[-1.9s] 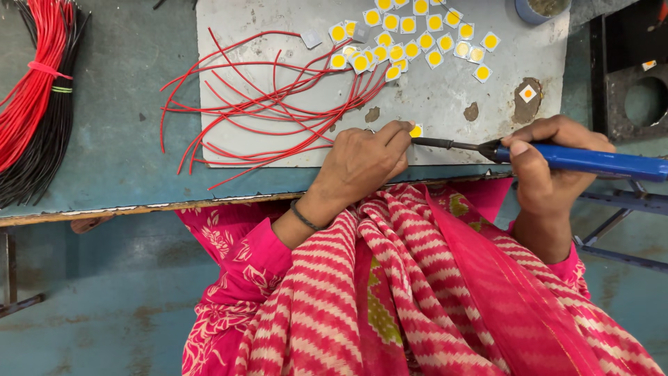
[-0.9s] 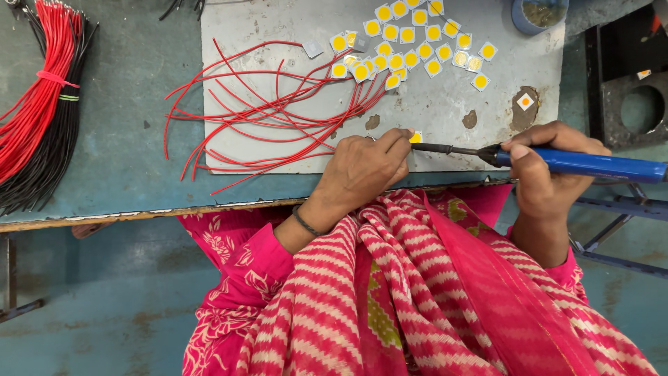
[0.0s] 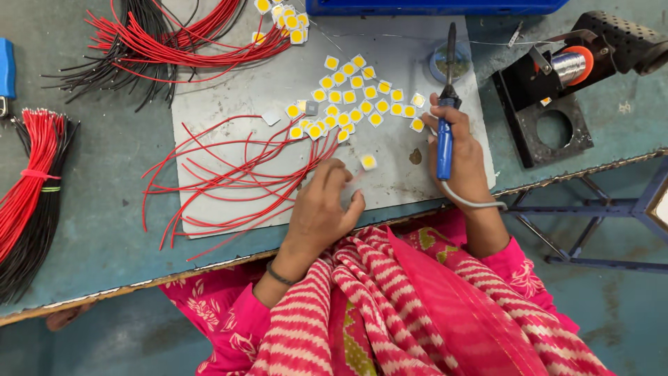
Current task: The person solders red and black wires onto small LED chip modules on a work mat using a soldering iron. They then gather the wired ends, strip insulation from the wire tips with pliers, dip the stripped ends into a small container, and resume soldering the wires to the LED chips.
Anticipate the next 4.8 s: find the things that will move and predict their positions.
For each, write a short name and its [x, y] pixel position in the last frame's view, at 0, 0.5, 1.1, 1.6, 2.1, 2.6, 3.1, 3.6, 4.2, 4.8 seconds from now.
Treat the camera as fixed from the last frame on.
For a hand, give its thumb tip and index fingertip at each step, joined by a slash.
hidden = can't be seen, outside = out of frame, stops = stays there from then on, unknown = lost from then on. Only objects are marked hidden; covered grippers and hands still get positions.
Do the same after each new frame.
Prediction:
blue soldering iron: [447, 115] [415, 149] [413, 157] [411, 160] [513, 182] [486, 197] [480, 205] [483, 199] [484, 201] [478, 202]
yellow LED chip with red wire: [368, 162] [355, 141] [363, 156] stops
yellow LED chip: [417, 125] [387, 179] [388, 182] [385, 186] stops
left hand: [357, 192]/[347, 179] [354, 180]/[356, 168] [373, 203]/[368, 200] [375, 201]/[372, 192] stops
right hand: [435, 138]/[439, 112] [389, 185]/[407, 157] [396, 187]/[405, 165] [397, 189]/[405, 169] [524, 182]/[532, 170] [470, 188]/[472, 188] [460, 197]/[466, 193] [458, 189]/[463, 189] [462, 193]/[468, 191] [457, 196]/[459, 191]

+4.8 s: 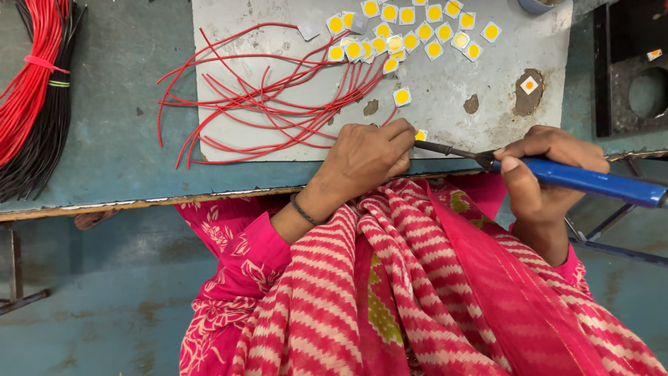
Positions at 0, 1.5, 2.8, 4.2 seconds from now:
blue soldering iron: [532, 168] [583, 144] [502, 128] [457, 130]
yellow LED chip: [420, 136] [379, 89] hidden hidden
bunch of red wires with LED chips: [278, 100] [268, 97] [272, 95] [262, 85]
left hand: [404, 152]/[404, 140] [298, 62]/[243, 47] [286, 105]/[275, 103] [265, 103]/[264, 89]
right hand: [509, 157]/[511, 152] [621, 146]/[597, 141] [508, 123]/[505, 120] [454, 123]/[455, 118]

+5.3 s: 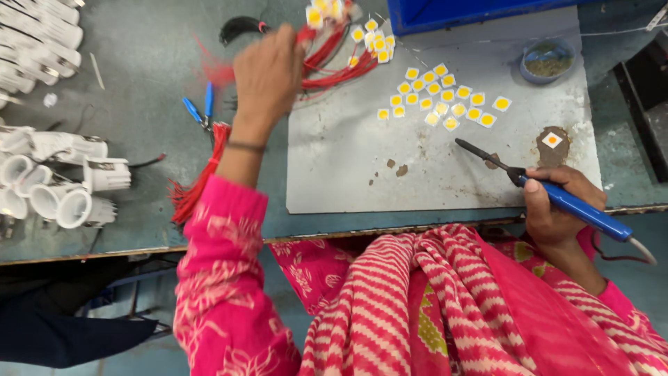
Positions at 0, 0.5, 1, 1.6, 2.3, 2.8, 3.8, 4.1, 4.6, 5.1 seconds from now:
blue soldering iron: [541, 187] [568, 188] [594, 171] hidden hidden hidden hidden hidden [606, 186] [611, 189]
bunch of red wires with LED chips: [280, 50] hidden hidden hidden [308, 78] stops
banded bundle of red and black wires: [207, 175] [207, 175] [207, 175] [222, 194] [233, 194] stops
cluster of loose yellow LED chips: [440, 98] [440, 98] [440, 98] [440, 98] [440, 98] [462, 94] [476, 137] stops
right hand: [530, 179]/[534, 175] [560, 184]/[565, 179] [600, 168]/[603, 156] outside outside outside outside outside [610, 174]/[610, 174] [608, 177]/[611, 176]

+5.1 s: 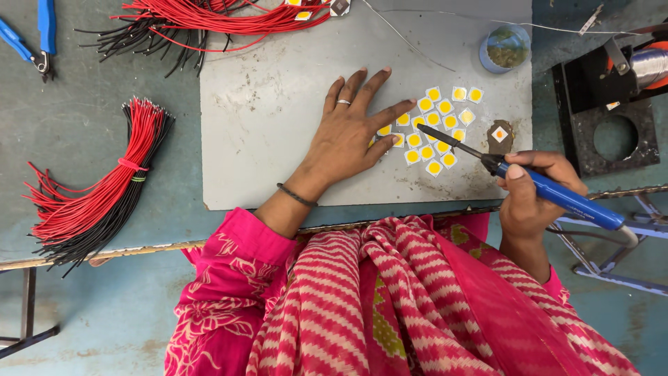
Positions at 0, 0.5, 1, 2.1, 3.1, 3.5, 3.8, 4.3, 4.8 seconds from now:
blue soldering iron: [517, 174] [516, 165] [517, 165] [561, 184] [516, 233] [518, 231] [525, 234] [532, 243] [483, 255]
yellow LED chip: [374, 149] [374, 149] [374, 149] [374, 149] [367, 141] [363, 148] stops
yellow LED chip: [384, 129] [384, 129] [384, 129] [384, 129] [384, 129] [384, 129] [381, 130] [355, 140] [352, 133]
left hand: [393, 140]/[407, 110] [398, 146]/[410, 117] [401, 150]/[410, 117] [378, 127]/[394, 104] [375, 148]/[388, 120] [366, 155]/[376, 152] [361, 184]/[373, 180] [363, 197]/[353, 197] [352, 189]/[330, 196]
right hand: [518, 165]/[516, 163] [512, 154]/[510, 154] [519, 152]/[517, 153] [569, 175]/[565, 171] [515, 237]/[522, 218] [519, 239]/[527, 219] [528, 244]/[537, 225] [536, 255]/[542, 234] [467, 262]/[481, 252]

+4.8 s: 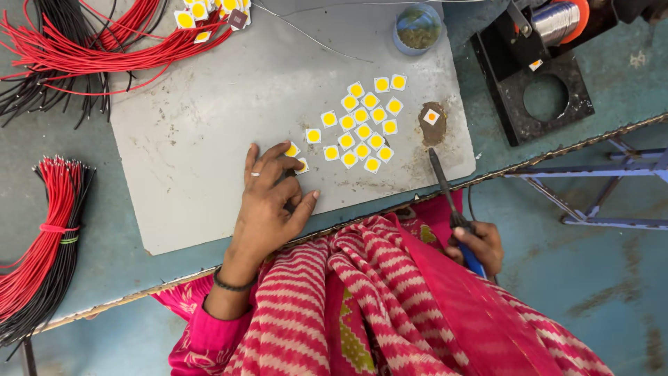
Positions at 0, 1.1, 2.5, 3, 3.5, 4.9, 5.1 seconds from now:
banded bundle of red and black wires: [50, 249] [50, 249] [55, 228] [134, 288] [260, 223] stops
left hand: [313, 195]/[292, 207] [308, 194]/[296, 200] [104, 195]/[67, 196] [152, 272]/[128, 254] [224, 208]/[249, 183] [239, 226]/[265, 182] [252, 219]/[262, 186]
right hand: [449, 242]/[460, 229] [441, 249]/[450, 240] [558, 126]/[555, 117] [377, 205]/[368, 192] [295, 215]/[287, 207] [265, 214]/[254, 191] [268, 207]/[263, 189]

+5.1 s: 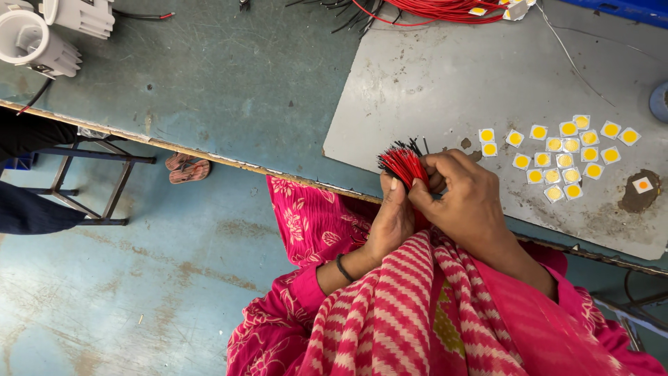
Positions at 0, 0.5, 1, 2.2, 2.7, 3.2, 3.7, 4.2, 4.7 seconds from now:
banded bundle of red and black wires: [413, 190] [409, 200] [407, 205] [402, 207] [400, 202] [394, 217] [306, 199] [270, 114] [270, 114]
small bunch of red wires: hidden [430, 181] [436, 191] [434, 189] [426, 205] [535, 217] outside [575, 171] [405, 118]
left hand: [396, 183]/[414, 163] [418, 190]/[418, 177] [416, 191]/[418, 184] [421, 201]/[419, 190] [407, 181]/[408, 180] [417, 211]/[410, 212] [329, 184]/[321, 179] [428, 140]/[440, 115] [435, 126]/[437, 120]
right hand: [417, 182]/[425, 165] [426, 191]/[425, 183] [426, 202]/[425, 195] [430, 195]/[424, 189] [430, 202]/[429, 194] [564, 216]/[568, 210] outside [641, 186]/[645, 161] [516, 141]/[527, 77]

